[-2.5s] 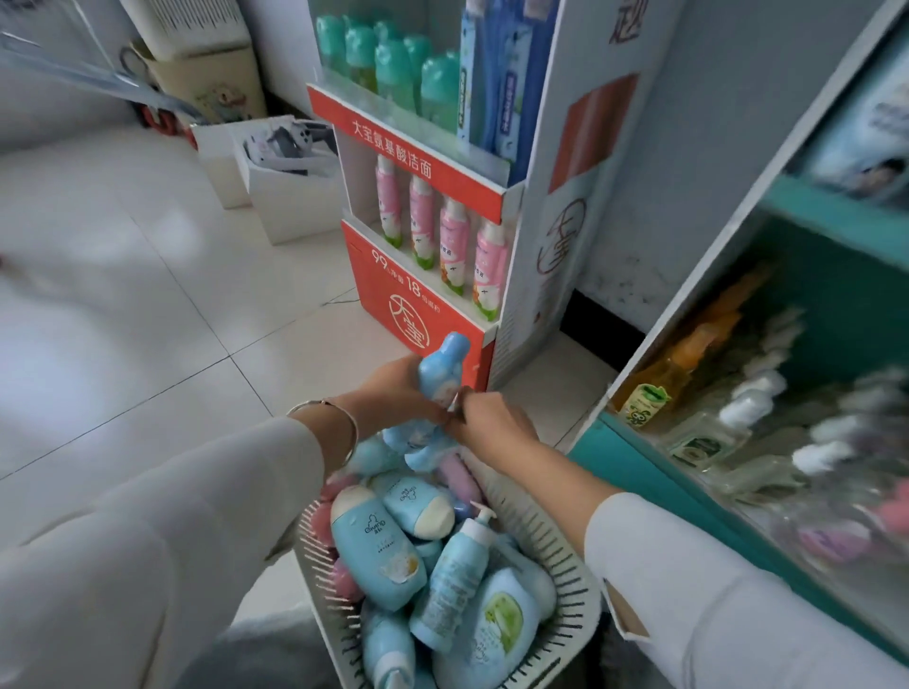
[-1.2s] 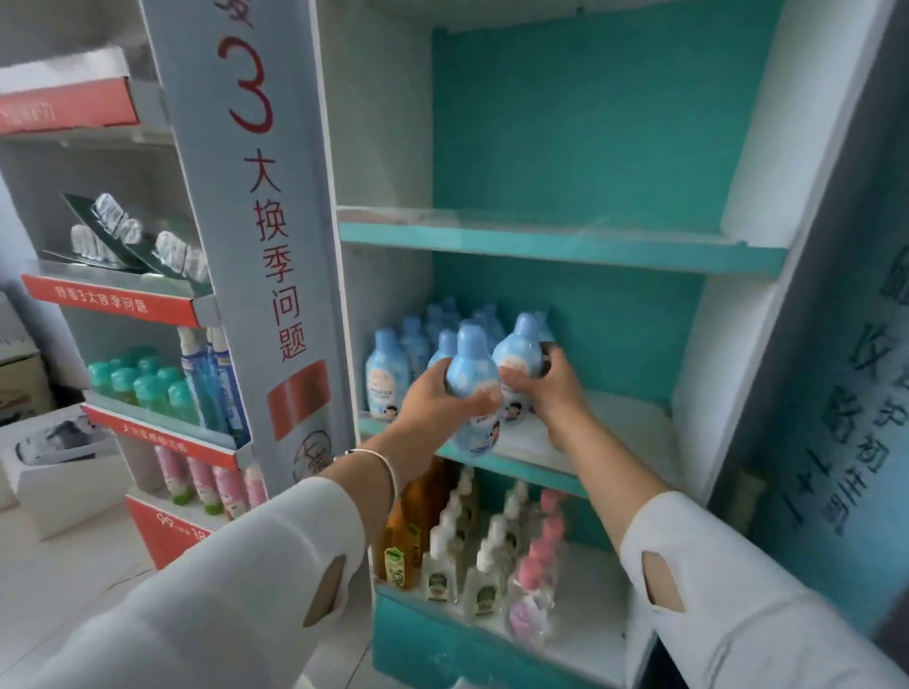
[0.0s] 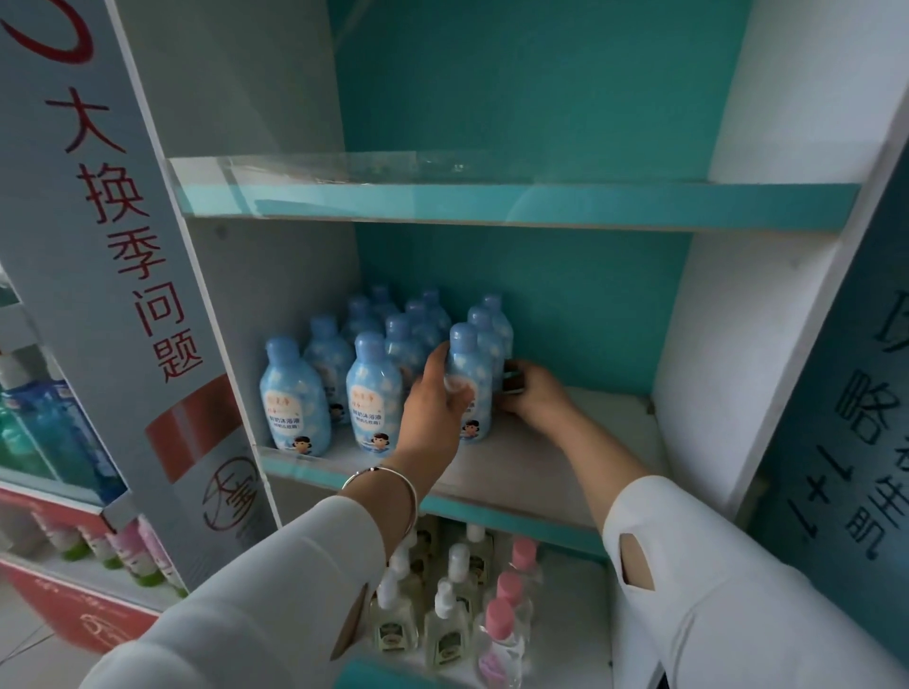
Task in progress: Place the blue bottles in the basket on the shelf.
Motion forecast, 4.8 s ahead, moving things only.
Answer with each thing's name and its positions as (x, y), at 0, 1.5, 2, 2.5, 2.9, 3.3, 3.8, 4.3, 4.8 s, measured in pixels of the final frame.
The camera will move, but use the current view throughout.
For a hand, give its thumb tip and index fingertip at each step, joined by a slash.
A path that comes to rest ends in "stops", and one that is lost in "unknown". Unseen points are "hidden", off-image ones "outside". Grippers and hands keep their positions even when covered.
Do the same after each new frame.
left hand: (465, 382)/(445, 335) outside outside outside outside outside outside outside outside
right hand: (484, 400)/(486, 379) outside outside outside outside outside outside outside outside

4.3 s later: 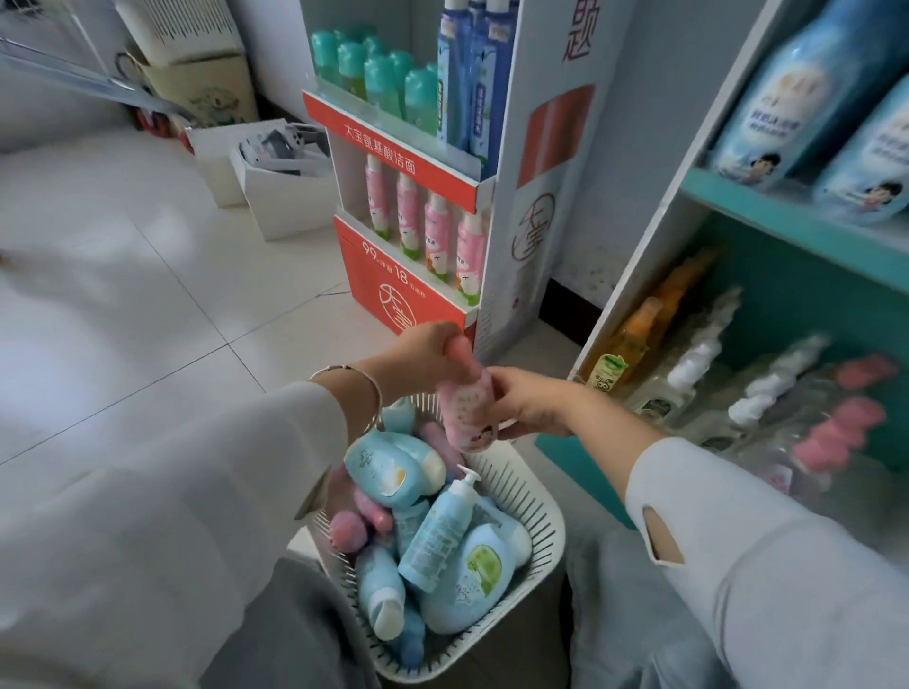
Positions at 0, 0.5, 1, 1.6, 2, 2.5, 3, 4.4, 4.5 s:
small blue baby lotion bottle: hidden hidden hidden hidden hidden (446, 477) (463, 436) outside outside
small pink baby lotion bottle: (466, 405) (423, 416) (432, 412) (437, 423) (435, 423) (433, 416) (426, 420) outside outside
light blue pump bottle: (438, 536) (438, 536) (437, 541) (428, 606) (443, 600) stops
pale blue oval bottle with white cap: (507, 531) (508, 532) (509, 532) (436, 558) (421, 554) stops
blue jug with green label: (472, 578) (472, 578) (472, 578) (489, 578) (492, 591) stops
left hand: (469, 362)/(466, 350) (428, 397)/(432, 387) (426, 399)/(435, 389) (432, 407)/(445, 397) (429, 409)/(439, 399) (427, 406)/(437, 394) (436, 390)/(440, 379) outside outside
right hand: (469, 425)/(453, 395) (442, 465)/(454, 467) (454, 483)/(462, 484) (456, 474)/(430, 533) (440, 509)/(450, 477) (449, 472)/(451, 471) (484, 409)/(479, 391) outside outside

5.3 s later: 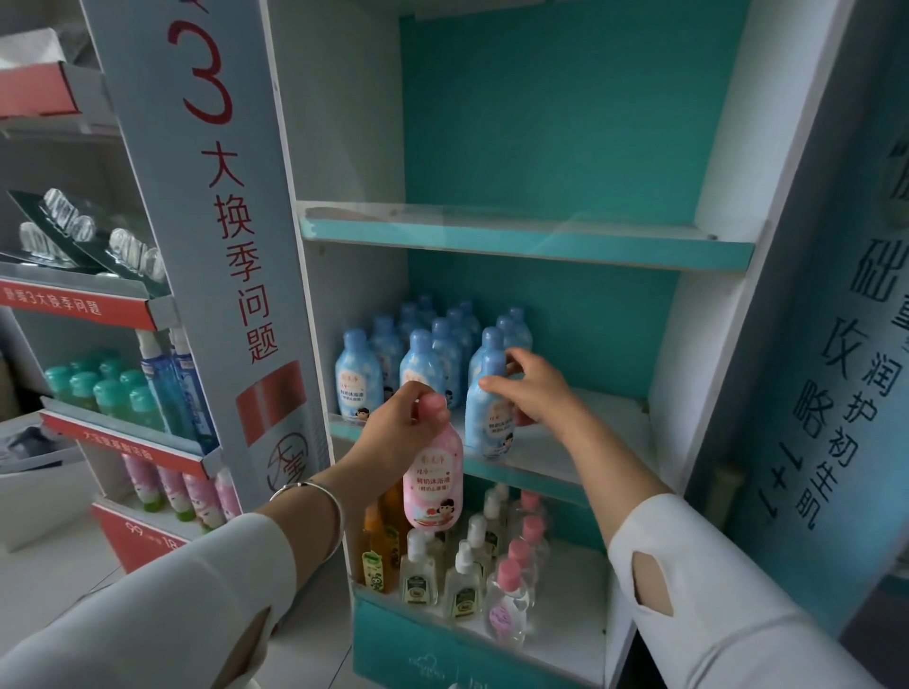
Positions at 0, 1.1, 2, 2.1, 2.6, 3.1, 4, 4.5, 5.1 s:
small pink baby lotion bottle: (433, 469) (532, 406) (552, 350) (553, 350) (551, 360) (551, 360) hidden hidden hidden
left hand: (447, 405)/(443, 398) (547, 351)/(532, 336) (475, 331)/(488, 329) (477, 330)/(488, 325) (428, 425)/(440, 419) (182, 688)/(194, 682) outside outside outside
right hand: (477, 376)/(487, 369) (540, 418)/(530, 403) (540, 369)/(570, 357) (539, 372)/(572, 358) (474, 409)/(472, 417) outside outside outside outside

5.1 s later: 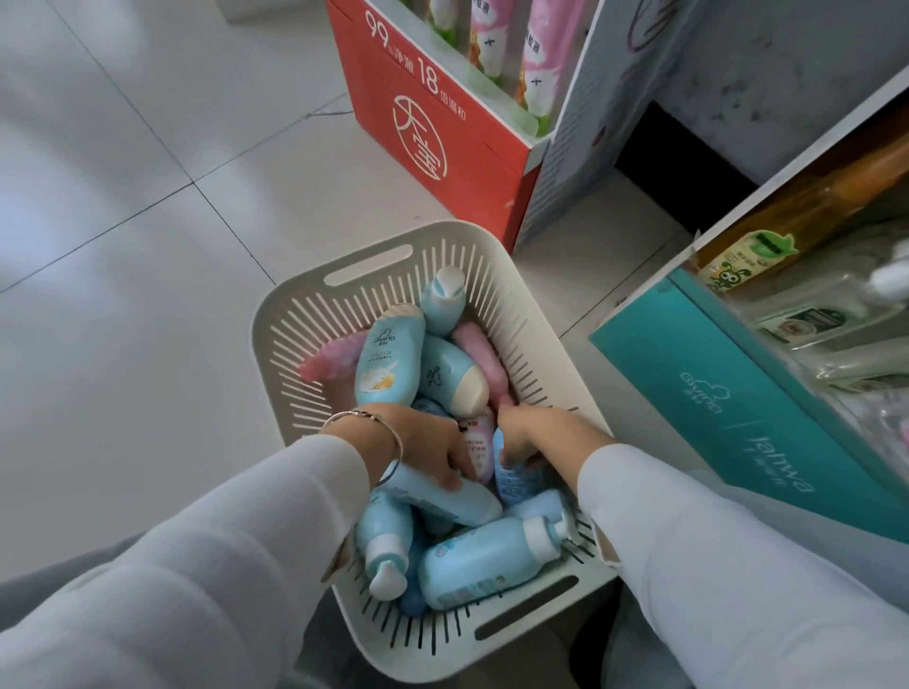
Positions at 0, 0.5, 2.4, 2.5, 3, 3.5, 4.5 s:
small blue baby lotion bottle: (517, 469) (481, 385) (458, 334) (466, 339) (446, 341) (447, 328) (428, 327)
small pink baby lotion bottle: (479, 443) (479, 443) hidden hidden (475, 410) (486, 412) (730, 360)
pale blue oval bottle with white cap: (438, 493) (467, 477) stops
left hand: (460, 481)/(478, 474) (450, 427)/(433, 407) (473, 311)/(465, 280) (479, 316)/(471, 288) (449, 314)/(444, 285) (421, 311)/(435, 278) (657, 303)/(578, 280)
right hand: (503, 459)/(512, 412) (473, 380)/(494, 357) (466, 422)/(477, 391) (456, 440)/(475, 407) (467, 409)/(508, 395) (460, 424)/(464, 419) (628, 261)/(666, 274)

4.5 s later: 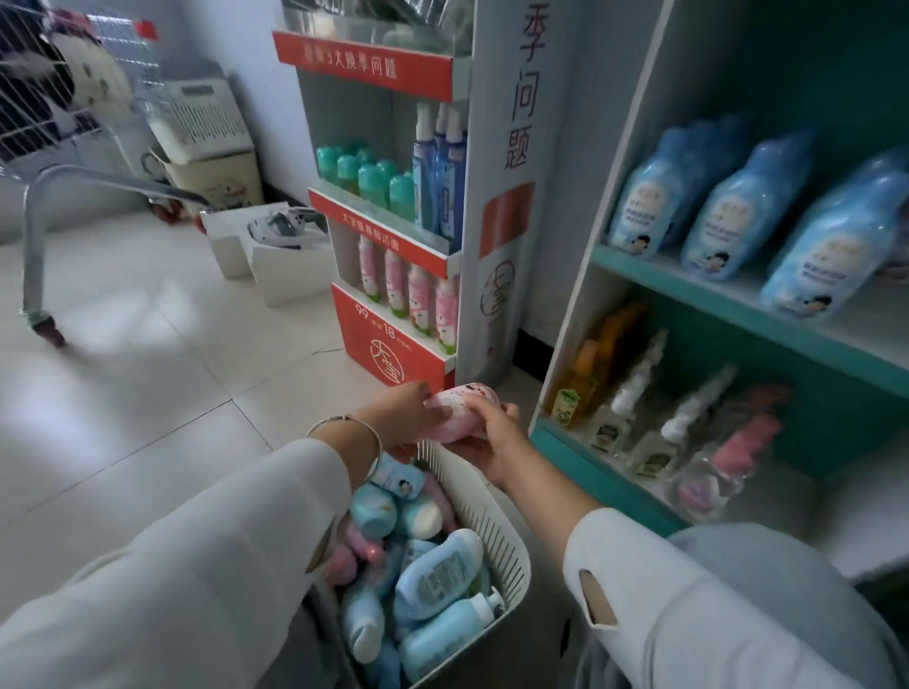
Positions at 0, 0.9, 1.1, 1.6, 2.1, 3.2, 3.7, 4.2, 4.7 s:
small pink baby lotion bottle: (460, 411) outside outside (884, 253) outside hidden hidden hidden hidden
small pink baby lotion bottle: (361, 543) (361, 543) (361, 543) (361, 543) (361, 543) (361, 543) (369, 550) (373, 539) (404, 499)
small pink baby lotion bottle: (339, 564) (339, 564) (339, 564) (339, 564) (339, 564) (339, 564) (348, 547) (358, 528) (370, 505)
left hand: (453, 404)/(437, 405) outside outside (868, 243)/(907, 202) (892, 256)/outside (360, 488)/(371, 477) (353, 545)/(351, 540) (363, 532)/(362, 530) (382, 463)/(383, 456)
right hand: (457, 397)/(477, 402) outside outside (867, 268)/(899, 255) outside (401, 496)/(409, 497) (362, 546)/(382, 550) (384, 532)/(390, 539) (401, 470)/(409, 472)

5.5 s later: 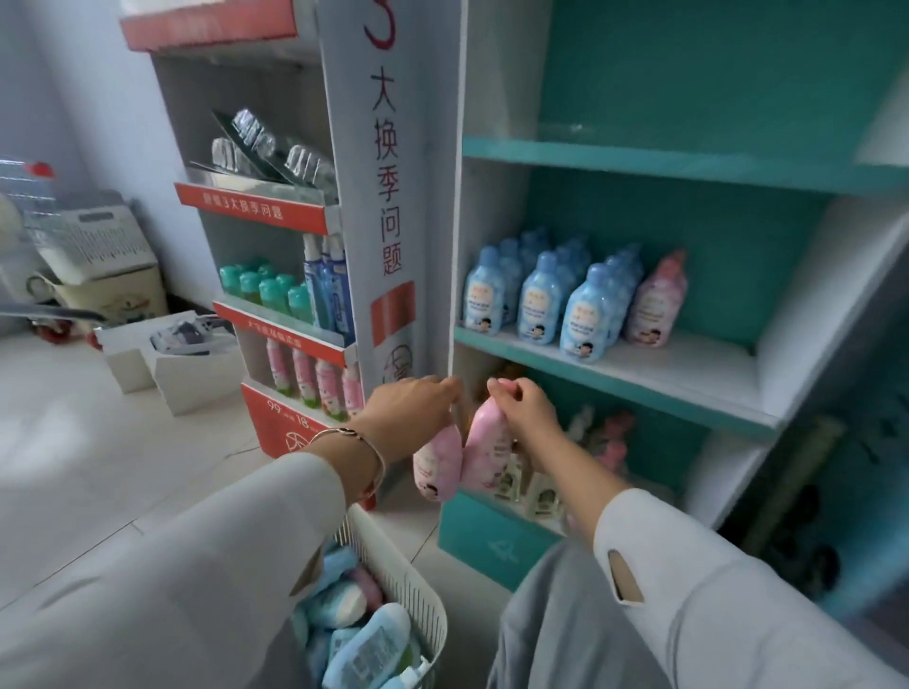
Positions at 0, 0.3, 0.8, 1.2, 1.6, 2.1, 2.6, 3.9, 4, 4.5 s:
small blue baby lotion bottle: hidden hidden hidden hidden hidden hidden hidden (320, 556) (318, 559) (306, 568)
small pink baby lotion bottle: (487, 440) (524, 399) (670, 316) (663, 325) (661, 304) (672, 291) (664, 295) hidden hidden hidden
small pink baby lotion bottle: (438, 457) (469, 431) (626, 376) (633, 337) (650, 321) (644, 341) (643, 333) hidden hidden hidden
left hand: (455, 401)/(456, 388) (487, 372)/(489, 362) (643, 315)/(633, 311) (652, 282)/(641, 279) (674, 263)/(657, 262) (665, 290)/(660, 279) (532, 365)/(528, 355) (350, 590)/(361, 560) (354, 609)/(362, 563) (313, 617)/(334, 604)
right hand: (488, 379)/(494, 386) (536, 324)/(535, 339) (679, 259)/(686, 277) (639, 334)/(659, 298) (634, 319)/(666, 300) (671, 319)/(675, 320) (550, 352)/(555, 359) (359, 582)/(374, 578) (360, 594)/(370, 587) (343, 627)/(354, 626)

